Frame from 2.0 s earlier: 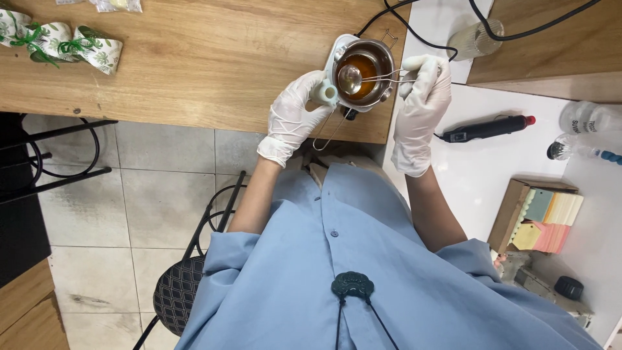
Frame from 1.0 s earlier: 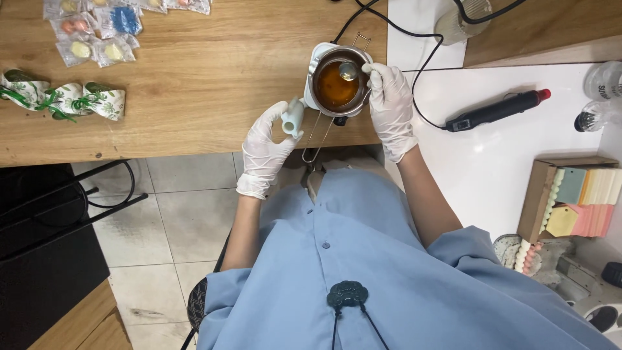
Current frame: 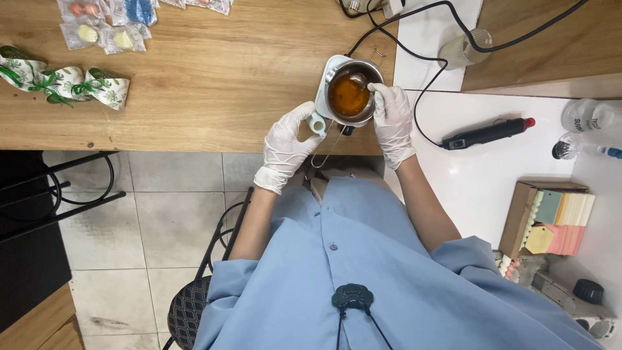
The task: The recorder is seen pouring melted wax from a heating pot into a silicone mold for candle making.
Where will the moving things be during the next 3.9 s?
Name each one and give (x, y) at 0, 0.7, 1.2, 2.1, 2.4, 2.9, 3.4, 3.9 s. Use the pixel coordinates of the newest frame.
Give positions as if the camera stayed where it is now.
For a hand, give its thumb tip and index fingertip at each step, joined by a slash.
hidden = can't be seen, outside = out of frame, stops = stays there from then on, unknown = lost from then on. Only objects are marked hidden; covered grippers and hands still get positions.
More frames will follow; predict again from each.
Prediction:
pale blue silicone mold: (317, 123) (318, 124) (316, 120) (317, 111) stops
small metal ladle spoon: (361, 83) (357, 91) (362, 90) (366, 84) (374, 85) (369, 87) (361, 92) (340, 105)
left hand: (323, 135)/(313, 107) (324, 134)/(314, 108) (323, 132)/(311, 102) (324, 124)/(315, 94) (324, 123)/(314, 92) (323, 121)/(314, 91) (324, 121)/(316, 93) (325, 123)/(319, 97)
right hand: (373, 93)/(372, 84) (390, 83)/(380, 83) (404, 78)/(391, 82) (415, 70)/(401, 75) (419, 70)/(406, 77) (416, 74)/(404, 80) (408, 85)/(399, 84) (392, 86)/(379, 90)

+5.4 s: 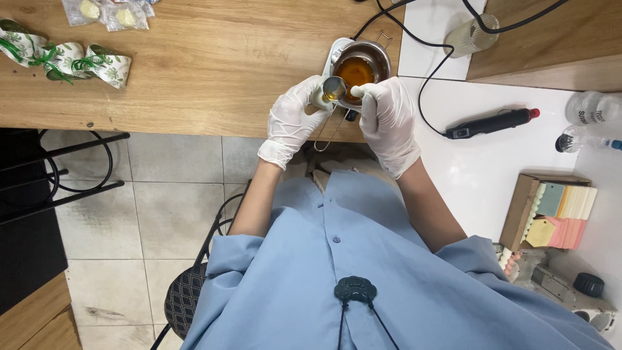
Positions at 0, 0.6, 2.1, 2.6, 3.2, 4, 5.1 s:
small metal ladle spoon: (337, 89) (338, 89) (387, 50) (382, 54) (371, 72) stops
right hand: (366, 89)/(362, 91) (370, 87)/(364, 89) (411, 51)/(405, 48) (393, 63)/(391, 54) (400, 59)/(389, 61) (423, 58)/(406, 64) (417, 67)/(407, 66)

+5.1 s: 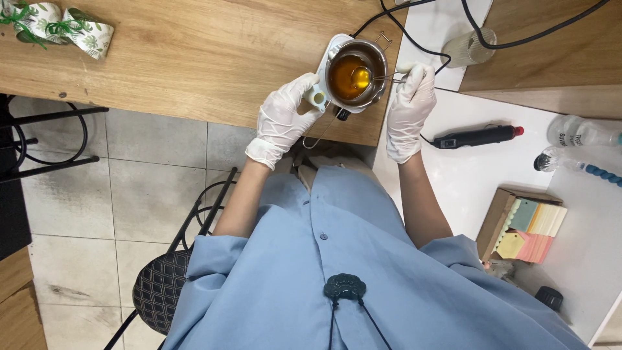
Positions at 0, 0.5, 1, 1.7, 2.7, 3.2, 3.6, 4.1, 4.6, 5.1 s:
small metal ladle spoon: (366, 78) (368, 75) (357, 82) (332, 90) (331, 87) (330, 87) (327, 88) (328, 88) (332, 84) (348, 78)
right hand: (411, 74)/(401, 71) (420, 69)/(410, 70) (414, 76)/(404, 74) (384, 75)/(371, 78) (375, 81)/(365, 84) (366, 89)/(362, 91) (350, 103)/(347, 98) (350, 103)/(345, 99) (367, 88)/(360, 90) (408, 66)/(394, 67)

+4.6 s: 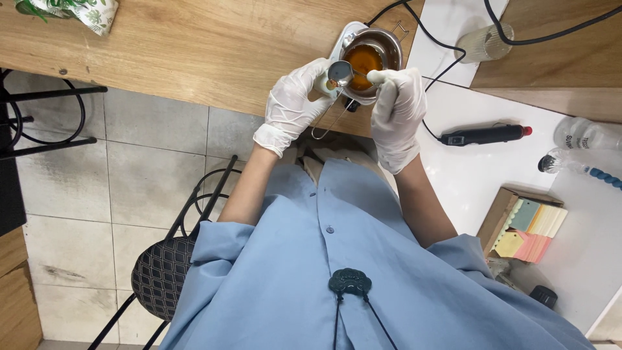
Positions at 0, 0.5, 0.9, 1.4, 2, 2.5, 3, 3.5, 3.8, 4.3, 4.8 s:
small metal ladle spoon: (345, 73) (360, 68) (382, 51) (389, 39) (386, 46) (389, 53) (376, 64) (380, 68) (382, 71) stops
left hand: (335, 95)/(332, 62) (336, 95)/(330, 62) (334, 95)/(330, 63) (330, 101)/(324, 65) (332, 102)/(326, 63) (331, 102)/(323, 65) (330, 101)/(323, 64) (341, 100)/(337, 69) stops
right hand: (381, 79)/(373, 81) (424, 58)/(409, 58) (427, 47)/(415, 48) (401, 54)/(402, 43) (408, 53)/(403, 46) (404, 59)/(403, 54) (413, 59)/(401, 58) (430, 60)/(416, 63) (437, 61)/(420, 63) (431, 65)/(418, 66) (436, 63)/(423, 64)

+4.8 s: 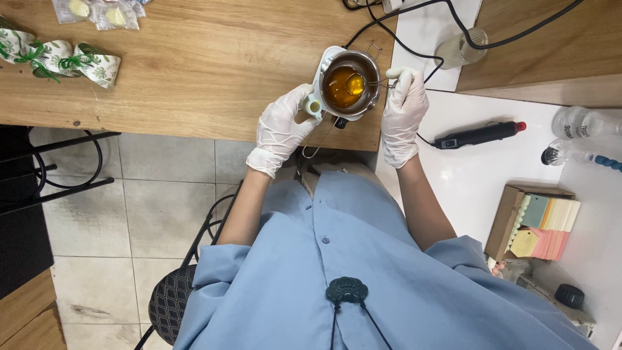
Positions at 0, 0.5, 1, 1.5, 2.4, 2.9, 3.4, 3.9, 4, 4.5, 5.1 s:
small metal ladle spoon: (361, 85) (362, 83) (353, 87) (351, 90) (359, 82) (346, 90) (327, 95) (324, 93) (322, 94) (328, 91) (362, 70)
right hand: (404, 74)/(393, 76) (407, 72)/(393, 74) (376, 77)/(370, 79) (379, 75)/(370, 80) (406, 69)/(392, 72) (398, 73)/(383, 77) (375, 77)/(363, 81) (361, 88)/(353, 91) (356, 93)/(352, 94) (376, 80)/(366, 85) (402, 62)/(391, 62)

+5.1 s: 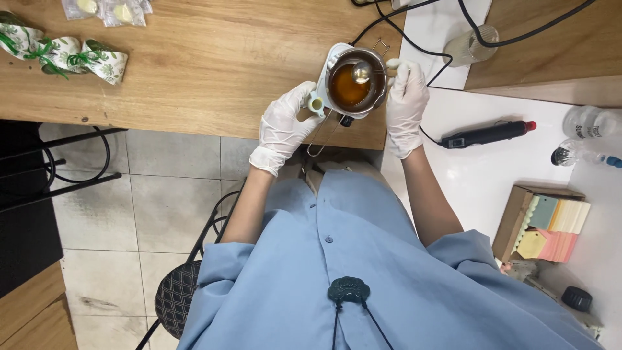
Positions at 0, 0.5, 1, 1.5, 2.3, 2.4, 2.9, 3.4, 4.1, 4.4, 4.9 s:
small metal ladle spoon: (365, 72) (363, 75) (362, 83) (362, 79) (332, 96) (331, 96) (328, 98) (346, 86) (371, 66) (372, 69) (367, 77)
right hand: (406, 64)/(395, 64) (385, 69)/(380, 68) (401, 67)/(388, 72) (413, 66)/(398, 69) (381, 86)/(369, 89) (377, 89)/(367, 92) (361, 108)/(358, 109) (413, 71)/(397, 74) (383, 70)/(382, 65) (390, 67)/(386, 63) (395, 65)/(385, 67)

